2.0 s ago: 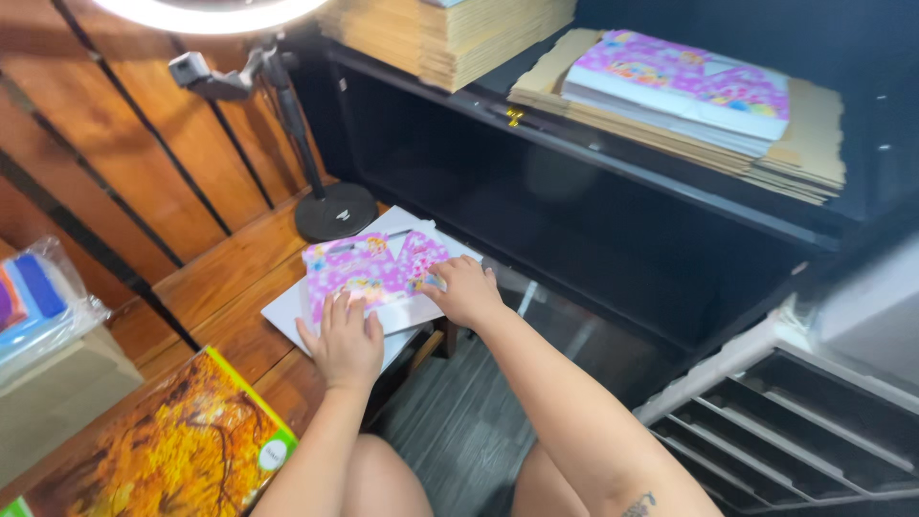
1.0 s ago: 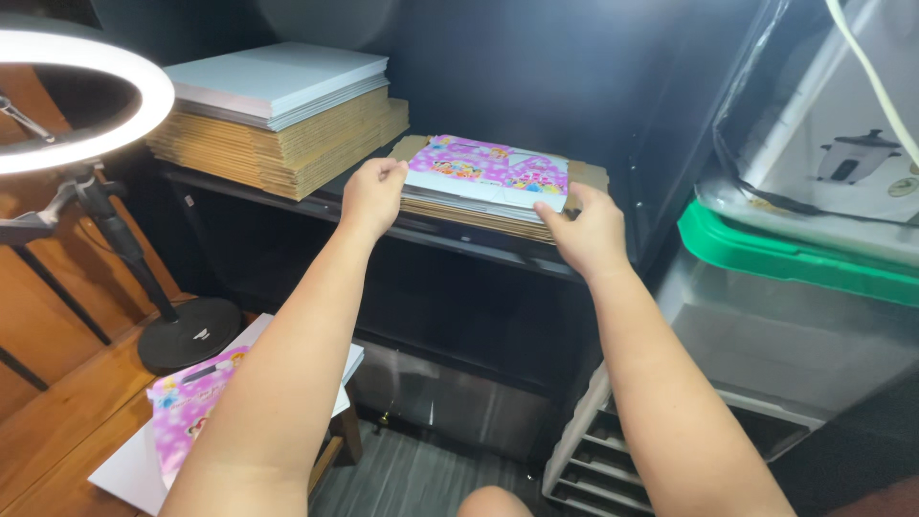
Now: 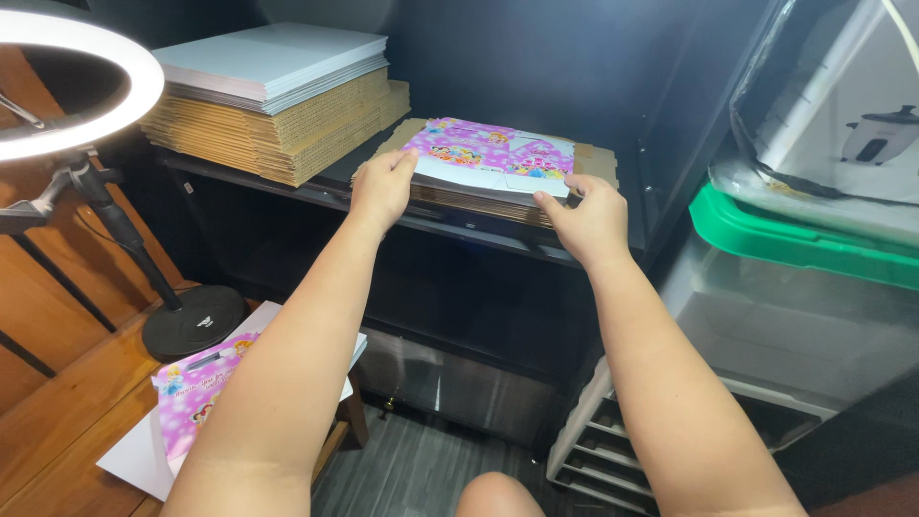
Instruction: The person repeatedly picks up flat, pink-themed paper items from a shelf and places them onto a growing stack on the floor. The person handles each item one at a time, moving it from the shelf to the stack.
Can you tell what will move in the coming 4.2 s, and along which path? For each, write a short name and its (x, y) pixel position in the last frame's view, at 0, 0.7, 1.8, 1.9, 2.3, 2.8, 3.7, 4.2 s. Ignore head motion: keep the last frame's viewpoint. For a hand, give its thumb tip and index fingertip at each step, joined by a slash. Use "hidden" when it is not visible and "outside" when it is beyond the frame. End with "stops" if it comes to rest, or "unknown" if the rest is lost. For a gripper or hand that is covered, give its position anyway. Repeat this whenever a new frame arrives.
flat pink princess gift box: (490, 159) (483, 191) (353, 220) (318, 233) (233, 315) (250, 381) (251, 393) (249, 393)
left hand: (418, 149)/(410, 153) (367, 185)/(374, 182) (229, 251)/(225, 238) (187, 275)/(183, 260) (112, 389)/(102, 372) (168, 444)/(153, 435) (176, 467)/(163, 456) (179, 466)/(165, 454)
right hand: (542, 195)/(569, 179) (579, 198)/(594, 192) (452, 236)/(462, 219) (423, 248)/(434, 231) (342, 317)/(349, 295) (338, 368)/(343, 350) (337, 381)/(341, 366) (336, 380)/(339, 365)

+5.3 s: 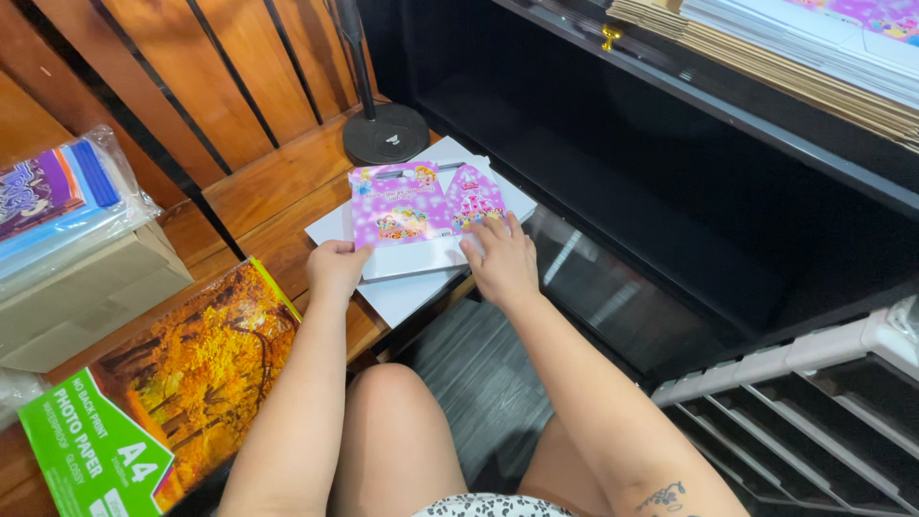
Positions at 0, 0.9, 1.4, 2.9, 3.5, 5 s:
flat pink princess gift box: (428, 218) (485, 216) stops
flat pink princess gift box: (840, 17) (840, 17) (840, 17) outside outside (841, 19)
left hand: (369, 248)/(353, 250) (321, 196)/(316, 211) (590, 33)/(575, 21) outside outside (747, 8)/outside
right hand: (463, 241)/(471, 228) (531, 229)/(544, 184) outside outside outside outside

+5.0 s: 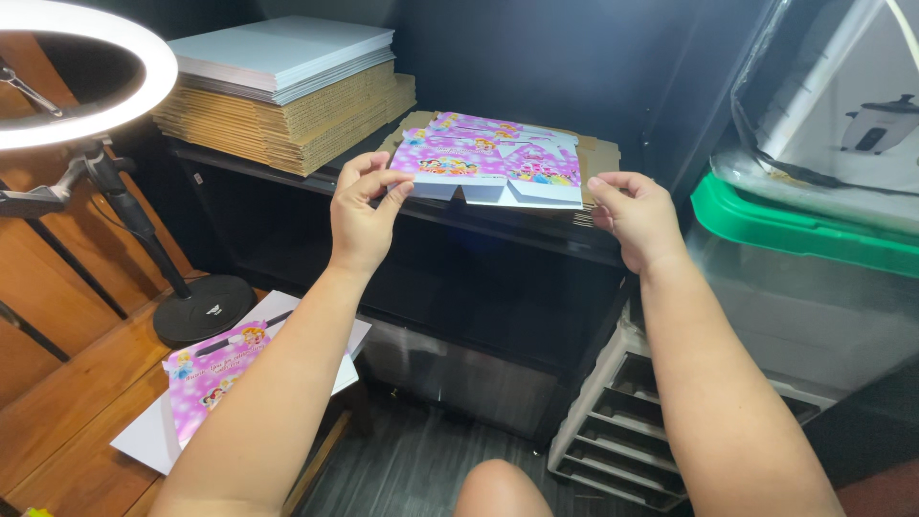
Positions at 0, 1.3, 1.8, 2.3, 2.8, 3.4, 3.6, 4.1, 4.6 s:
flat pink princess gift box: (485, 168) (483, 183) (417, 186) (268, 251) (248, 347) (261, 373) stops
left hand: (410, 181)/(409, 175) (396, 196)/(374, 181) (319, 216)/(295, 194) (164, 332)/(124, 300) (180, 419)/(144, 404) (203, 441)/(171, 427) (204, 440)/(172, 428) (203, 447)/(176, 435) (200, 447)/(177, 437)
right hand: (588, 181)/(598, 180) (568, 214)/(580, 191) (519, 224)/(530, 195) (380, 282)/(392, 243) (337, 350)/(344, 321) (342, 369)/(347, 348) stops

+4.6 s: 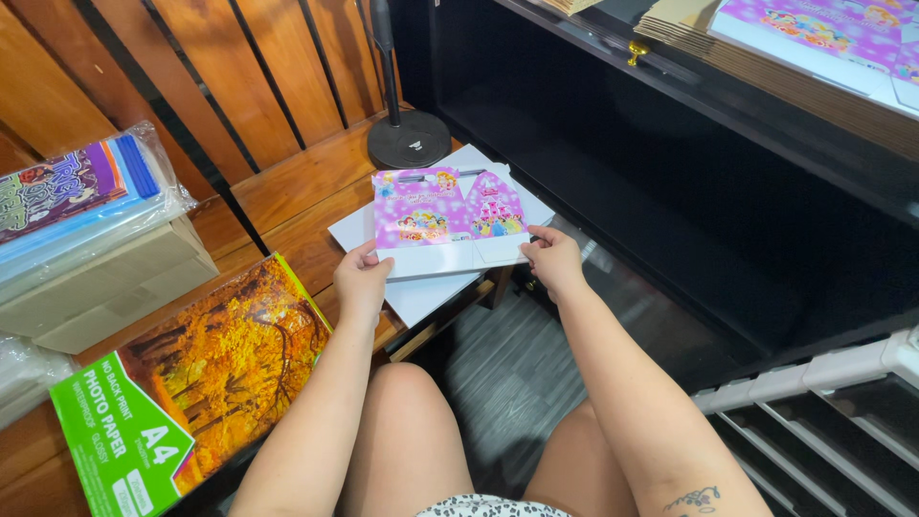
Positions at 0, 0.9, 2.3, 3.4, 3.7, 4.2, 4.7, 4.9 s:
left hand: (391, 261)/(374, 245) (456, 241)/(448, 230) (453, 255)/(441, 238) (418, 281)/(380, 233) (416, 281)/(386, 240) (414, 279)/(384, 242) (409, 280)/(382, 243) (411, 267)/(377, 235)
right hand: (525, 245)/(531, 231) (480, 247)/(485, 227) (462, 249)/(470, 235) (500, 278)/(522, 222) (499, 270)/(517, 228) (499, 268)/(516, 230) (499, 267)/(514, 232) (506, 259)/(520, 229)

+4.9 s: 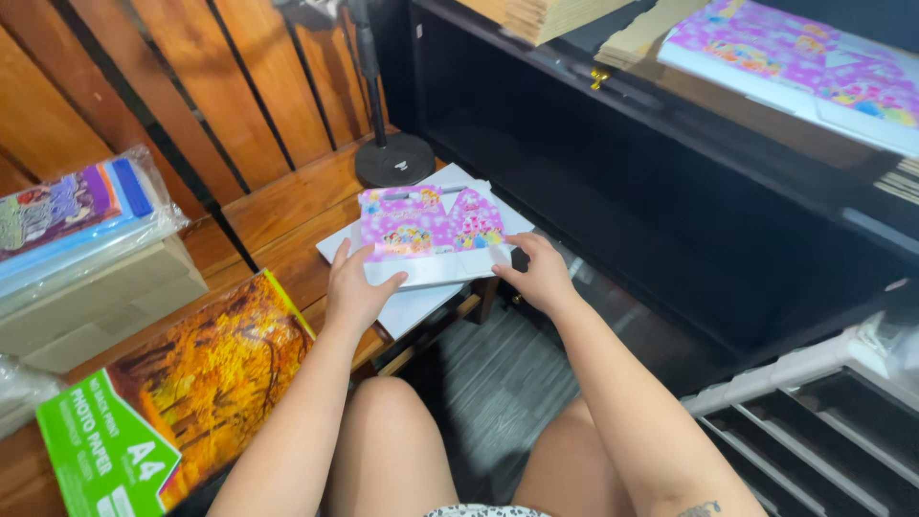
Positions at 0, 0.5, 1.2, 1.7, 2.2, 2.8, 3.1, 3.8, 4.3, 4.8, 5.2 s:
flat pink princess gift box: (432, 236) (527, 239) (527, 239) (527, 239) (527, 239) (527, 239) (527, 239) (527, 239) hidden hidden hidden
flat pink princess gift box: (797, 72) (797, 72) (801, 60) (799, 62) (796, 70) (653, 46) (517, 93) (435, 194) (437, 233) stops
left hand: (404, 278)/(370, 248) (559, 135)/(545, 122) (698, 32)/(655, 33) (709, 49)/(673, 32) (702, 55)/(667, 37) (526, 87)/(514, 46) (418, 156)/(395, 112) (372, 241)/(349, 219) (382, 273)/(361, 255) (383, 281)/(365, 266) (380, 281)/(361, 267)
right hand: (494, 269)/(507, 240) (828, 193)/(872, 177) outside (908, 137)/outside (911, 148)/outside (790, 138)/(825, 90) (634, 165)/(653, 131) (517, 230)/(526, 210) (509, 255)/(515, 240) (508, 259)/(515, 246) (504, 260)/(512, 247)

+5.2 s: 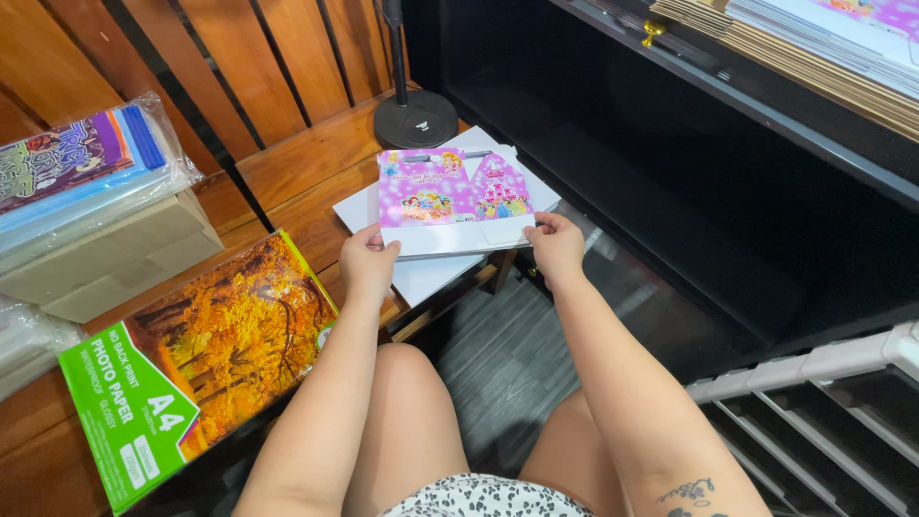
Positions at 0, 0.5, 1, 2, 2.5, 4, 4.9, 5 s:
flat pink princess gift box: (854, 10) (854, 10) (854, 10) (854, 10) (854, 10) (842, 11) (822, 56) (823, 57)
left hand: (397, 246)/(378, 230) (397, 246)/(379, 230) (378, 232)/(367, 233) (415, 252)/(400, 231) (410, 246)/(392, 226) (789, 11)/outside outside outside
right hand: (528, 230)/(537, 217) (523, 234)/(534, 222) (515, 235)/(533, 215) (486, 246)/(496, 231) (507, 227)/(511, 224) outside outside outside

